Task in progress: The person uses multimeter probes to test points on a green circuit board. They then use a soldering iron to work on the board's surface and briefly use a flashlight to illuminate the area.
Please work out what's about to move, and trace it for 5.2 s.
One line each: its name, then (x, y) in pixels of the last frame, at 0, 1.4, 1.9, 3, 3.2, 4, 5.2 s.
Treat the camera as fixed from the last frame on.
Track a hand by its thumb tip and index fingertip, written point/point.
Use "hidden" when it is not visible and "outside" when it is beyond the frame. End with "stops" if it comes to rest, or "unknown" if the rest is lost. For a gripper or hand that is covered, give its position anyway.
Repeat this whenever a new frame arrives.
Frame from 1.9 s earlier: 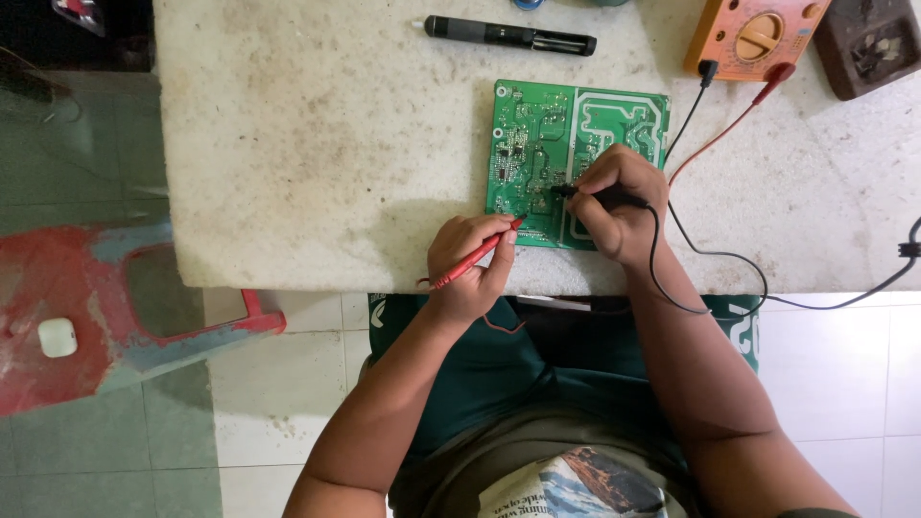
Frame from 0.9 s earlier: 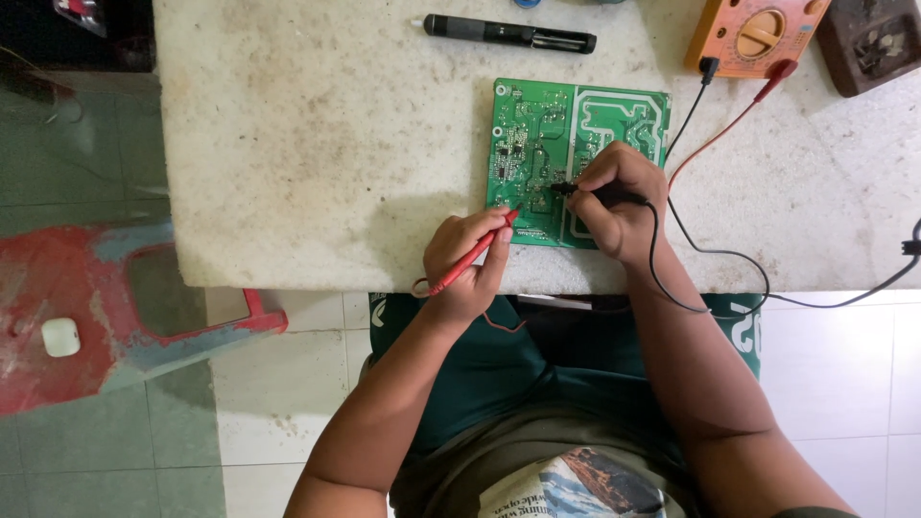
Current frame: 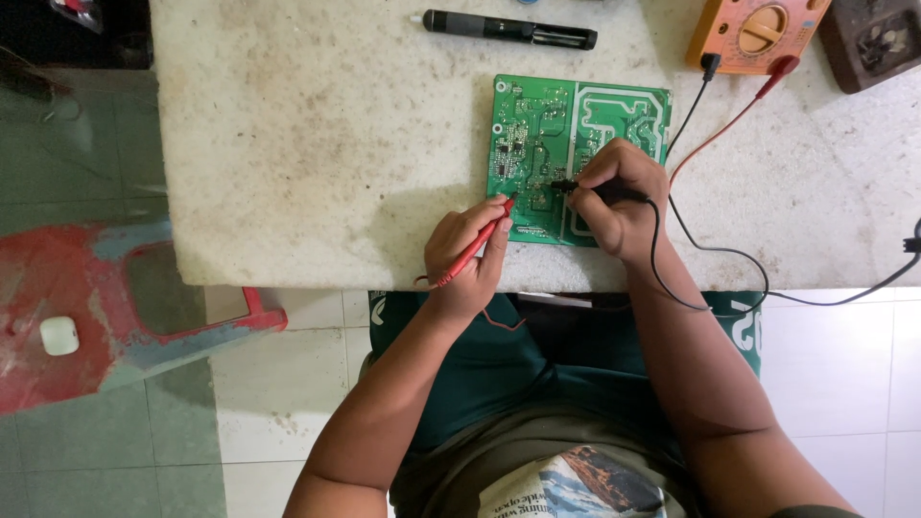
black multimeter probe: (600, 189) (602, 189) (601, 190) (603, 156) stops
right hand: (577, 188)/(585, 191) (576, 188)/(586, 190) (577, 190)/(585, 191) (582, 152)/(592, 158) (584, 150)/(589, 156) stops

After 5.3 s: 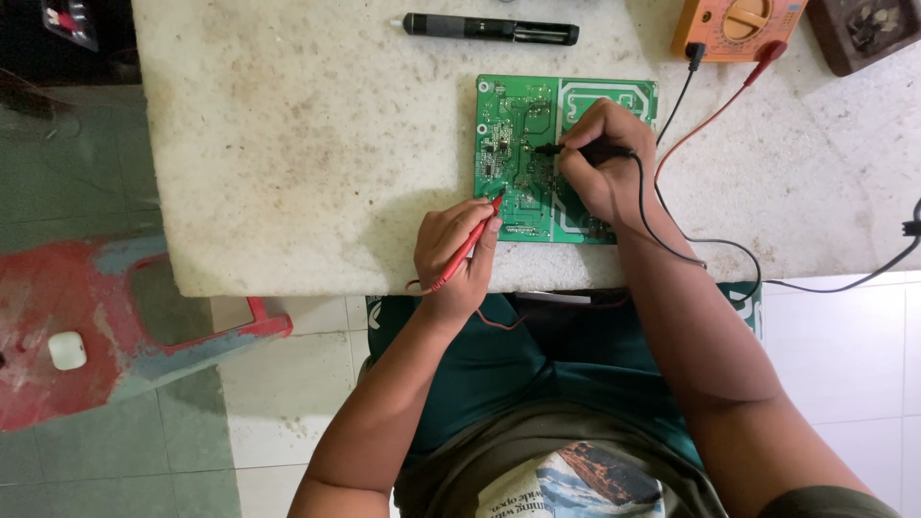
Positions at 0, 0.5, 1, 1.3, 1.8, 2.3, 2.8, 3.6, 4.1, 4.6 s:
black multimeter probe: (587, 151) (588, 151) (586, 150) (586, 150) (585, 173) (585, 178) stops
right hand: (570, 151)/(571, 151) (570, 150)/(571, 150) (569, 149)/(570, 149) (571, 150)/(572, 148) (562, 176)/(568, 173) (566, 180)/(569, 178) (567, 180)/(568, 180) (567, 180)/(569, 181) (568, 181)/(569, 180) (570, 185)/(575, 185)

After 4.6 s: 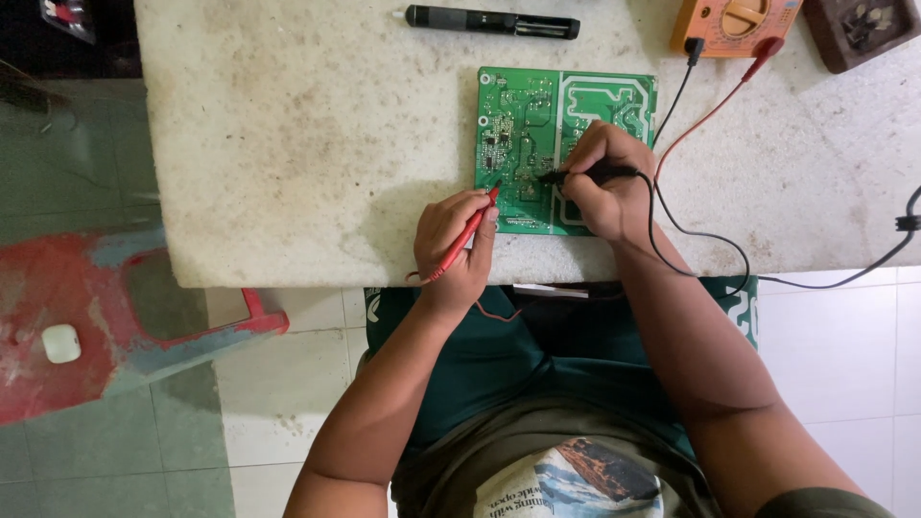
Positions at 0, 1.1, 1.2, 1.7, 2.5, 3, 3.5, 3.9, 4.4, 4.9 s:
black multimeter probe: (591, 173) (588, 172) (588, 171) (588, 171) (587, 173) (587, 172) (602, 162) (688, 148) (680, 166) (667, 161)
right hand: (570, 177)/(575, 177) (570, 176)/(571, 175) (569, 176)/(572, 175) (569, 178)/(572, 176) (569, 177)/(572, 177) (569, 177)/(571, 175) (575, 164)/(585, 162) (671, 156)/(687, 153) (654, 165)/(673, 167) (641, 161)/(659, 163)

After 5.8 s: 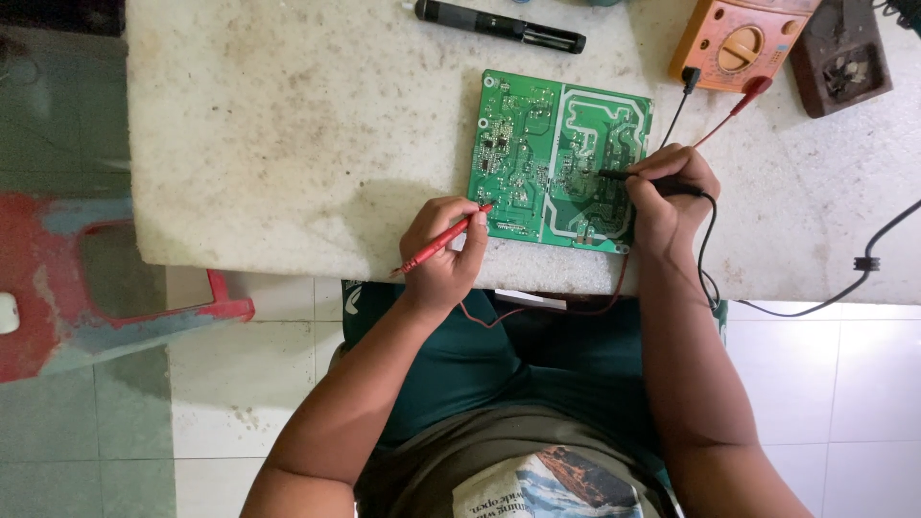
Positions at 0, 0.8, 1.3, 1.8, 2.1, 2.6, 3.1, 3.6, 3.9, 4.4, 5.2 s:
red multimeter probe: (443, 239) (534, 184) (541, 186) (541, 187) (538, 188) (468, 164) (378, 133) (376, 135) (382, 163) stops
black multimeter probe: (653, 183) (656, 182) (655, 182) (655, 181) (656, 181) (708, 180) (795, 156) stops
left hand: (482, 213)/(478, 210) (570, 164)/(574, 157) (571, 168)/(577, 156) (569, 169)/(576, 157) (568, 168)/(575, 156) (517, 139)/(514, 128) (407, 121)/(412, 133) (412, 134)/(356, 101) (461, 158)/(458, 160) outside (584, 3)/outside
right hand: (630, 180)/(645, 181) (633, 179)/(646, 181) (633, 177)/(645, 179) (634, 177)/(646, 179) (635, 179)/(645, 179) (674, 177)/(692, 178) (776, 163)/(787, 158) (785, 161)/(793, 150) (757, 160)/(779, 152) stops

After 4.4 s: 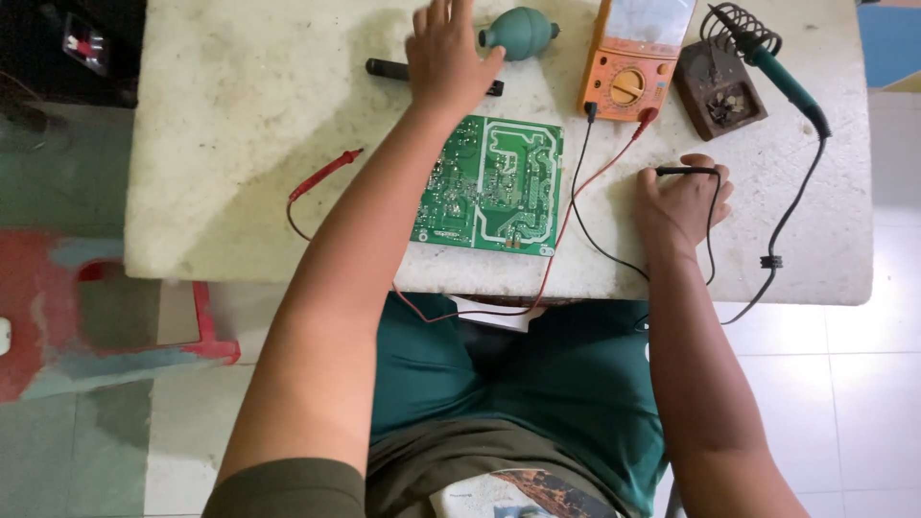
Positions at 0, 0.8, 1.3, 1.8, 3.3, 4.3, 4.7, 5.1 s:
teal rubber blower bulb: (521, 33) (521, 34) outside (410, 22) (550, 150) (506, 105) (558, 41) (536, 44)
left hand: (500, 47)/outside (503, 60)/(474, 4) (540, 6)/outside outside/(406, 33) (587, 110)/(558, 135) (526, 81)/(504, 102) (585, 43)/(555, 38) (547, 64)/(564, 13)
right hand: (651, 174)/(681, 165) (656, 173)/(675, 166) (657, 172)/(670, 168) (657, 172)/(669, 171) stops

